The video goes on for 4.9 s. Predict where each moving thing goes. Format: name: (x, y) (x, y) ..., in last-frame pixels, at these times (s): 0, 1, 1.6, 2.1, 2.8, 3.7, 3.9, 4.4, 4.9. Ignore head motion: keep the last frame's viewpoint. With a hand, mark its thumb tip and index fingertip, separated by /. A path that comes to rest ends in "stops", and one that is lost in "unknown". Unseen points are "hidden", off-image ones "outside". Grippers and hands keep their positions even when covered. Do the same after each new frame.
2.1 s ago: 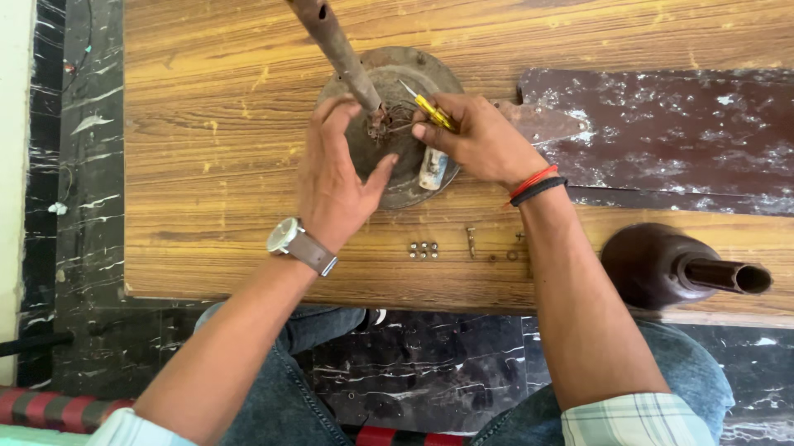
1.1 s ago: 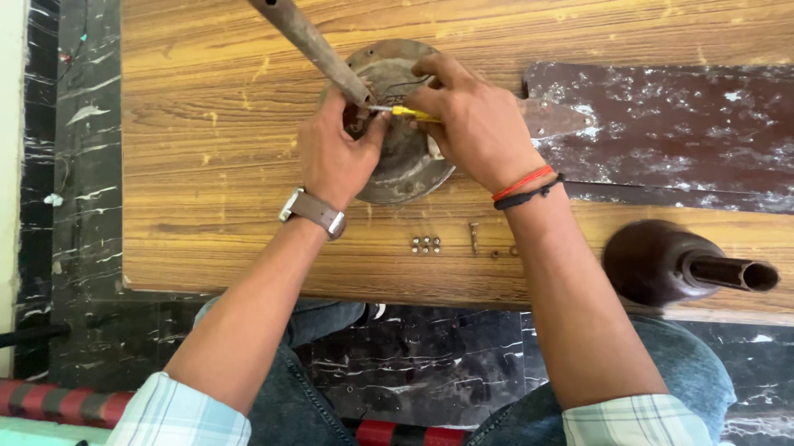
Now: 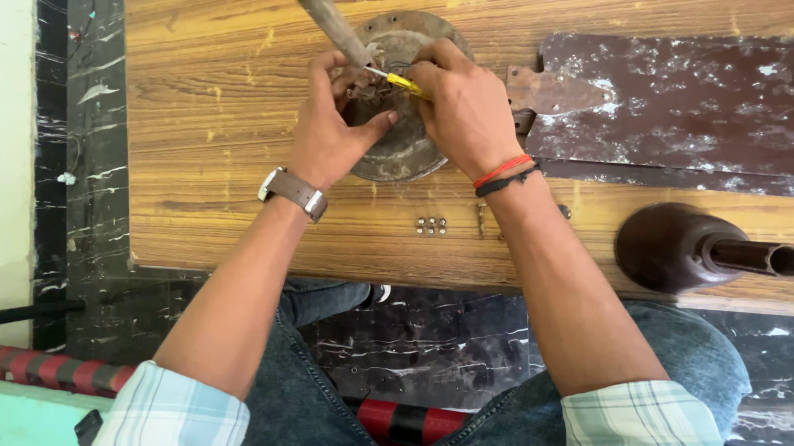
yellow screwdriver: (402, 82) (402, 94) (409, 93) (416, 97) (422, 95) (420, 95) (421, 95) (422, 94) (422, 88)
left hand: (394, 117)/(348, 57) (386, 103)/(354, 64) (389, 109)/(345, 61) (380, 117)/(386, 127) (382, 118)/(389, 118) (381, 117)/(392, 130) (381, 120)/(389, 134) (383, 123)/(383, 123) (435, 160)/(416, 152)
right hand: (423, 94)/(410, 77) (409, 98)/(412, 89) (409, 106)/(411, 91) (413, 109)/(413, 91) (408, 118)/(407, 97) (414, 119)/(413, 97) (415, 120)/(414, 96) (409, 117)/(420, 104) (414, 110)/(430, 99)

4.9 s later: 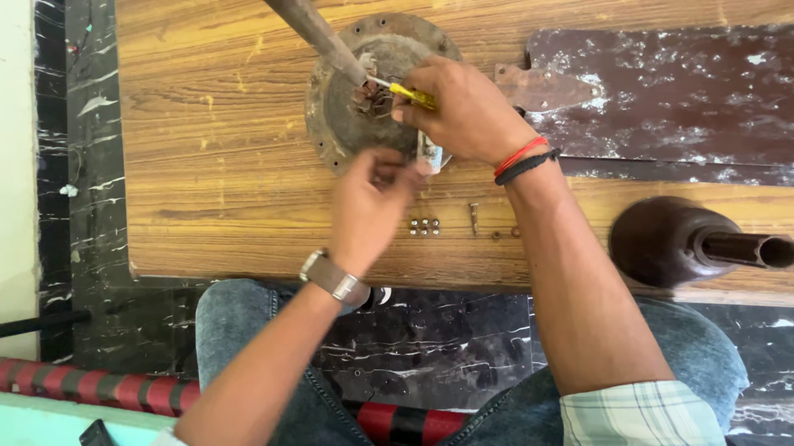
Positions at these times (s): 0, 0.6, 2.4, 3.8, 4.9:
yellow screwdriver: (404, 92) (393, 85) (383, 99) (376, 103) (383, 92)
ceiling fan motor with downrod: (382, 99) (382, 99) (381, 101) (362, 97) (361, 92)
white cylindrical capacitor: (429, 154) hidden (452, 47) (436, 46) (439, 39)
left hand: (420, 164)/(401, 156) (420, 106)/(432, 107) (261, 12)/(284, 16) outside/(293, 22) outside/(309, 23)
right hand: (397, 114)/(414, 102) (398, 107)/(393, 85) (399, 105)/(392, 95) (390, 109)/(377, 96) (401, 100)/(385, 85)

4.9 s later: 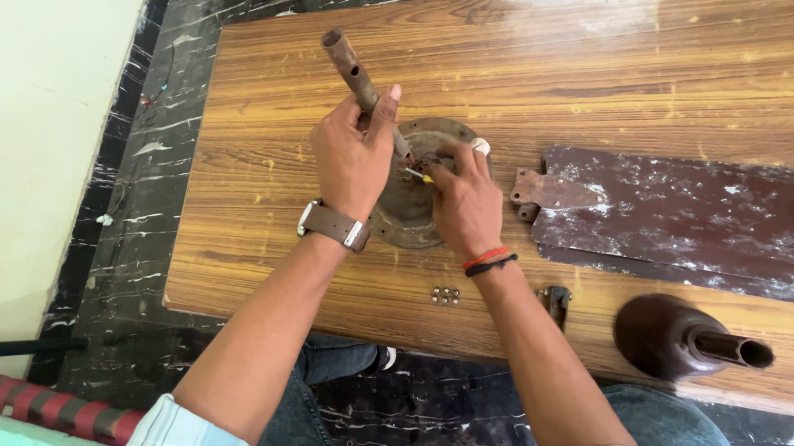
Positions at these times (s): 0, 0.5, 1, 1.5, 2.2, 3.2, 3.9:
yellow screwdriver: (426, 178) (427, 175) (434, 172) (437, 180) (443, 177) (460, 180) (462, 169)
white cylindrical capacitor: (479, 147) (479, 144) (482, 143) (482, 146) (459, 135) (447, 134) (461, 138)
left hand: (399, 90)/(386, 126) (400, 92)/(388, 128) (404, 112)/(397, 131) (416, 173)/(416, 163) (421, 164)/(413, 162) (420, 169)/(416, 161) (430, 161)/(420, 156)
right hand: (439, 186)/(429, 173) (436, 181)/(432, 172) (432, 178)/(438, 176) (433, 186)/(429, 172) (445, 185)/(433, 164) (455, 188)/(434, 155) (450, 184)/(443, 155)

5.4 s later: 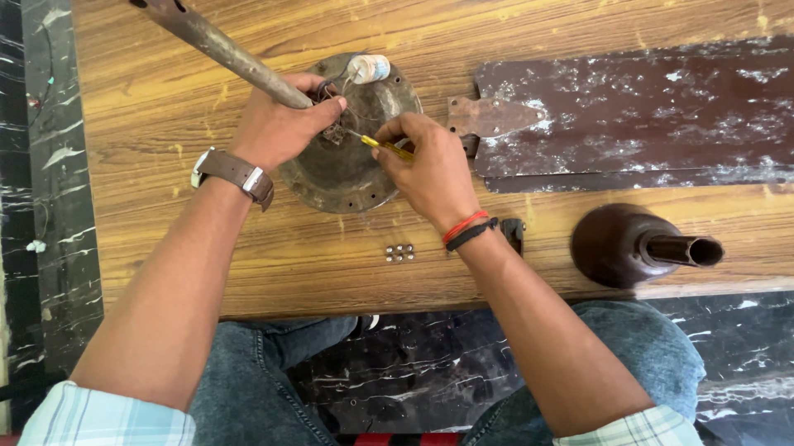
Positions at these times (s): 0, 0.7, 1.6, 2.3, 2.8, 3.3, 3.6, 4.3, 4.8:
right hand: (376, 152)/(385, 138) (375, 156)/(382, 140) (374, 161)/(370, 150) (378, 145)/(385, 119) (374, 159)/(381, 123) (377, 169)/(383, 134) (383, 161)/(386, 131) (377, 154)/(387, 146) (373, 157)/(381, 144)

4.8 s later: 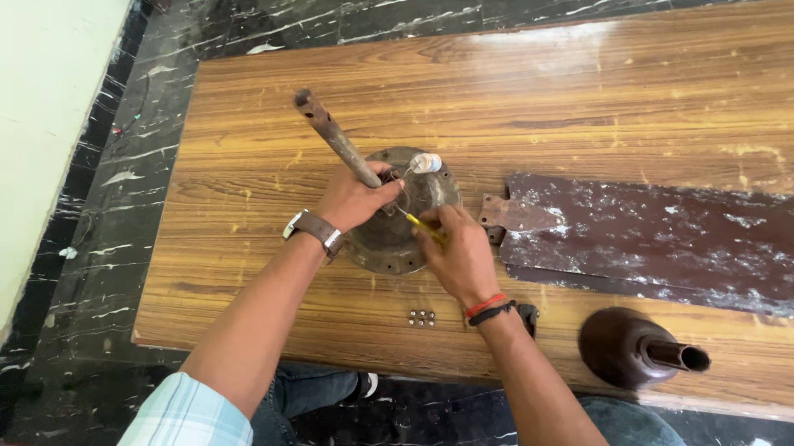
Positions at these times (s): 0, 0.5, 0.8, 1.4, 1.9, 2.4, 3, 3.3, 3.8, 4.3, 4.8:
yellow screwdriver: (421, 225) (420, 225) (412, 218) (409, 216) (407, 221) (405, 222) (409, 222) (403, 221) (427, 234) (474, 195) (446, 218)
ceiling fan motor with downrod: (398, 209) (398, 210) (398, 210) (398, 208) (398, 211) (397, 211) (400, 211) (397, 211) (370, 221) (380, 221) (383, 220)
left hand: (400, 186)/(393, 187) (400, 185)/(392, 184) (400, 185)/(393, 185) (400, 183)/(394, 181) (403, 188)/(394, 186) (403, 189)/(394, 187) (404, 190)/(397, 189) (404, 191)/(394, 178) (393, 90)/(353, 30) (427, 104)/(400, 108) (399, 64)/(359, 79)
right hand: (419, 228)/(426, 218) (418, 229)/(425, 220) (417, 228)/(422, 223) (413, 230)/(415, 218) (414, 226)/(414, 218) (408, 228)/(408, 216) (408, 230)/(413, 226) (407, 227)/(402, 232) (417, 244)/(422, 212) (472, 209)/(479, 189) (465, 226)/(454, 207)

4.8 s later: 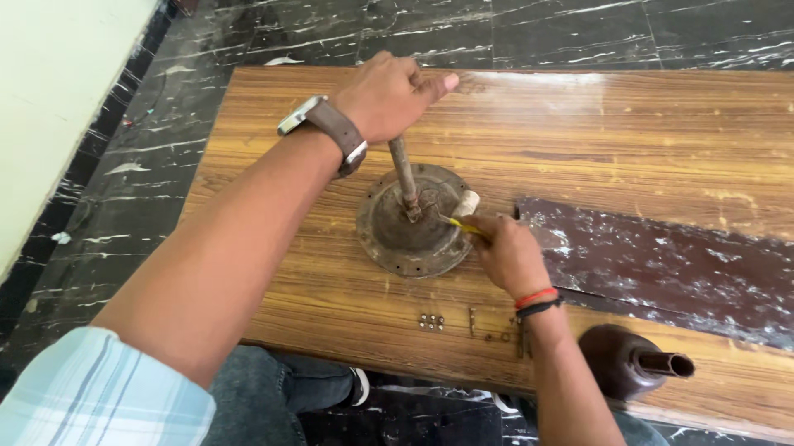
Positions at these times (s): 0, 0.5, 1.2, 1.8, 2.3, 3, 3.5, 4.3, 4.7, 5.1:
yellow screwdriver: (462, 224) (453, 228) (442, 218) (419, 228) (465, 212) (456, 216) (458, 211) (451, 212) stops
white cylindrical capacitor: (466, 204) (466, 204) (466, 204) (466, 204) (466, 204) (456, 194) (434, 202) (430, 201) (426, 207) (428, 222)
left hand: (455, 85)/(411, 93) (463, 100)/(416, 123) (475, 91)/(430, 113) (466, 83)/(426, 113) (452, 88)/(403, 110) (442, 134)/(408, 130) (435, 157)/(399, 146) (461, 112)/(414, 137) (433, 123)/(406, 126) (460, 159)/(464, 135)
right hand: (478, 233)/(470, 216) (459, 233)/(464, 221) (453, 226)/(450, 214) (421, 237)/(426, 221) (461, 232)/(466, 222) (439, 229)/(451, 190) (443, 220)/(456, 197) (439, 222)/(444, 203) (428, 231)/(442, 194) (430, 252)/(443, 197)

